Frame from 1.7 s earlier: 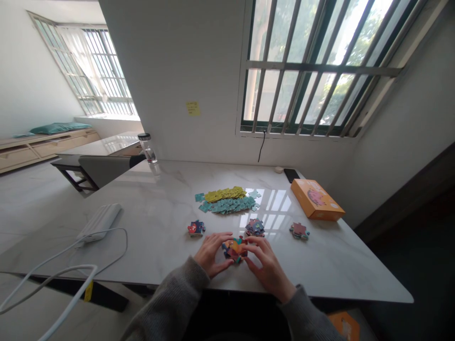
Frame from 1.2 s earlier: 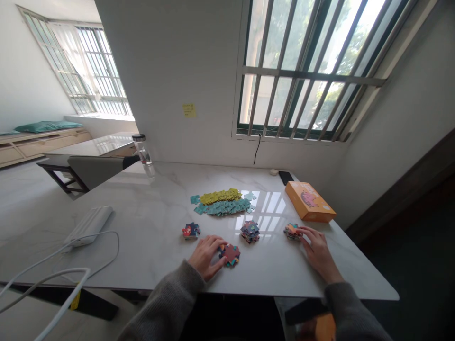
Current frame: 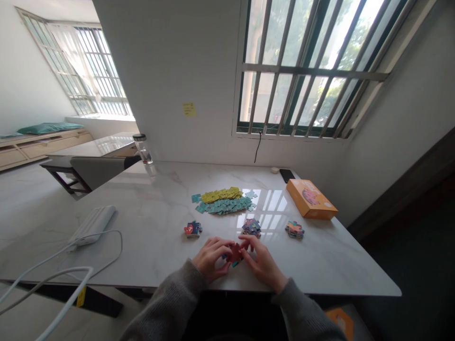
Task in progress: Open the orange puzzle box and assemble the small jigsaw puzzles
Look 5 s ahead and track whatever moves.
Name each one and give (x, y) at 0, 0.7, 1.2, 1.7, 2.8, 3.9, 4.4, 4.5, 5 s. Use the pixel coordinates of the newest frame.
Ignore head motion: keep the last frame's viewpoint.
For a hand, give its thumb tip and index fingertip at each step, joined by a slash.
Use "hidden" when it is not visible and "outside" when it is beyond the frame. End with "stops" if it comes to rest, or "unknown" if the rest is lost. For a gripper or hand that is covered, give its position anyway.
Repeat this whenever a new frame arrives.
dark red puzzle piece: (235, 252) (232, 251) (228, 254) (279, 227) (294, 228) hidden hidden hidden hidden
blue puzzle piece: hidden hidden hidden (233, 251) (232, 252) (293, 227) stops
left hand: (227, 261)/(232, 256) (224, 247)/(227, 242) (226, 248)/(228, 242) (226, 250)/(230, 244) (227, 261)/(234, 247) (228, 258)/(233, 247) (223, 259)/(232, 246) stops
right hand: (242, 251)/(237, 240) (236, 252)/(240, 252) (233, 264)/(229, 259) (282, 238)/(279, 232) (244, 259)/(238, 250) (301, 233)/(299, 227) (245, 263)/(241, 252) (236, 265)/(234, 252) (241, 261)/(235, 249)

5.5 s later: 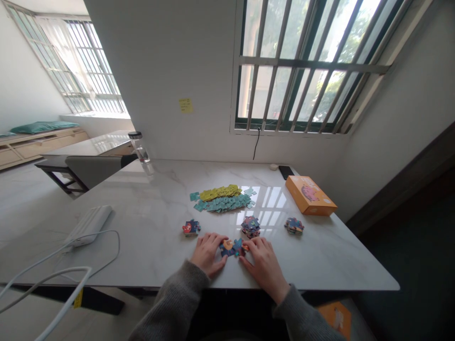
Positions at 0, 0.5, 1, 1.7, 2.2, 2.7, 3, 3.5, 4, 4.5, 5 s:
blue and red puzzle piece: (240, 246) (237, 245) (235, 263) (286, 229) (291, 222) (292, 223) stops
navy and orange puzzle piece: (227, 247) (224, 246) (223, 245) (224, 246) (224, 246) (224, 246) (228, 250) (231, 251) (190, 224) stops
left hand: (224, 257)/(229, 241) (219, 254)/(225, 242) (219, 252)/(224, 241) (220, 252)/(225, 242) (220, 252)/(225, 243) (220, 254)/(224, 241) (223, 257)/(226, 244) (225, 262)/(229, 253) (185, 233)/(188, 230) (184, 234)/(189, 230) (192, 236)/(197, 235)
right hand: (244, 255)/(243, 248) (246, 262)/(235, 254) (244, 271)/(233, 254) (290, 225)/(283, 222) (298, 216)/(291, 215) (298, 221)/(292, 216) (255, 250)/(245, 241) (235, 245)/(229, 235) (238, 245)/(234, 234) (238, 247)/(234, 235) (257, 228)/(252, 220)

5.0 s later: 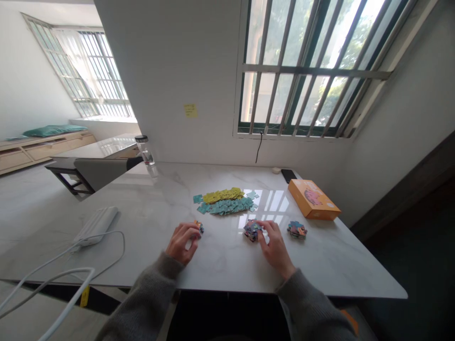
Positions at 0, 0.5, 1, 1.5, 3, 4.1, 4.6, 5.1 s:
pink puzzle piece: hidden hidden hidden hidden (231, 240) (234, 235) (235, 240) (194, 227)
left hand: (195, 238)/(200, 237) (233, 232)/(238, 231) (230, 233)/(235, 231) (245, 239)/(243, 225) (228, 245)/(235, 235) (233, 238)/(232, 233) (231, 246)/(237, 241) (187, 232)/(191, 226)
right hand: (259, 231)/(254, 223) (246, 228)/(244, 220) (255, 220)/(255, 213) (246, 218)/(245, 211) (249, 229)/(245, 219) (240, 237)/(237, 225) (241, 236)/(237, 233) (245, 236)/(238, 234)

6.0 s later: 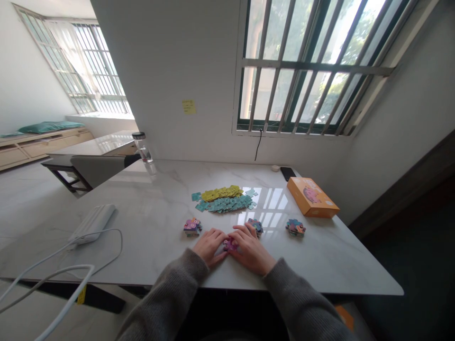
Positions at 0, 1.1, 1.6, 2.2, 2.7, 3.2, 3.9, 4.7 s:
pink puzzle piece: (230, 243) (227, 244) (298, 225) (297, 224) (297, 224) hidden hidden hidden
dark multicolored puzzle piece: (255, 224) (255, 224) (255, 224) (254, 226) (265, 220) (294, 225) stops
navy puzzle pieces with red spot: hidden hidden hidden hidden (253, 226) (253, 226) (251, 227) (233, 238)
left hand: (226, 253)/(229, 242) (225, 239)/(222, 234) (228, 243)/(228, 240) (229, 244)/(228, 241) (228, 244)/(228, 241) (228, 245)/(228, 242) (230, 244)/(229, 241) (229, 235)/(227, 236)
right hand: (231, 250)/(227, 239) (231, 254)/(228, 238) (297, 228)/(296, 221) (256, 235)/(255, 225) (269, 227)/(268, 220) (297, 230)/(296, 223) (257, 233)/(254, 227) (238, 248)/(238, 238)

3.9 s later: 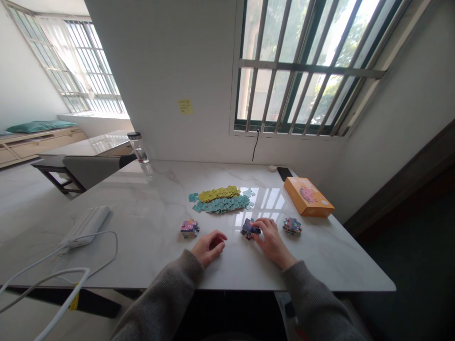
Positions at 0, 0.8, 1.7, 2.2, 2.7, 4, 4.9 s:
navy puzzle pieces with red spot: (248, 227) (230, 238) (233, 250) (230, 251) (228, 249) (226, 246) (189, 223)
left hand: (227, 245)/(226, 242) (226, 236)/(224, 237) (222, 261)/(231, 240) (223, 259)/(231, 242) (221, 259)/(230, 240) (221, 247)/(230, 241) (186, 227)/(186, 224)
right hand: (254, 233)/(252, 227) (235, 249)/(235, 239) (241, 254)/(241, 243) (240, 258)/(235, 253) (236, 258)/(228, 242) (230, 241)/(228, 245) (234, 243)/(230, 234)

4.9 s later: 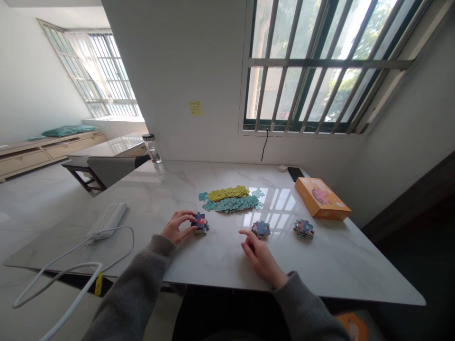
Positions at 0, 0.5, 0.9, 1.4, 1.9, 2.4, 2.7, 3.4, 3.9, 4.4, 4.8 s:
navy puzzle piece: (261, 228) (261, 228) (261, 228) (261, 228) (261, 228) (260, 228) (258, 227) (231, 232) (231, 245) (225, 245) (227, 246)
green and white puzzle piece: hidden hidden hidden hidden hidden hidden hidden (248, 236) (247, 235) (232, 242) (232, 243)
left hand: (196, 225)/(196, 222) (198, 236)/(208, 216) (201, 235)/(214, 224) (194, 229)/(209, 218) (195, 228)/(207, 214) (211, 225)/(216, 207) (243, 239)/(246, 226) (230, 242)/(233, 227) (228, 252)/(232, 237) (228, 252)/(235, 234) (229, 251)/(235, 234)
right hand: (243, 243)/(239, 234) (244, 244)/(239, 233) (244, 244)/(239, 233) (244, 245)/(238, 234) (267, 231)/(263, 223) (267, 232)/(265, 226) (263, 234)/(262, 224) (253, 245)/(249, 230) (251, 245)/(249, 233) (233, 254)/(233, 248) (234, 253)/(232, 241)

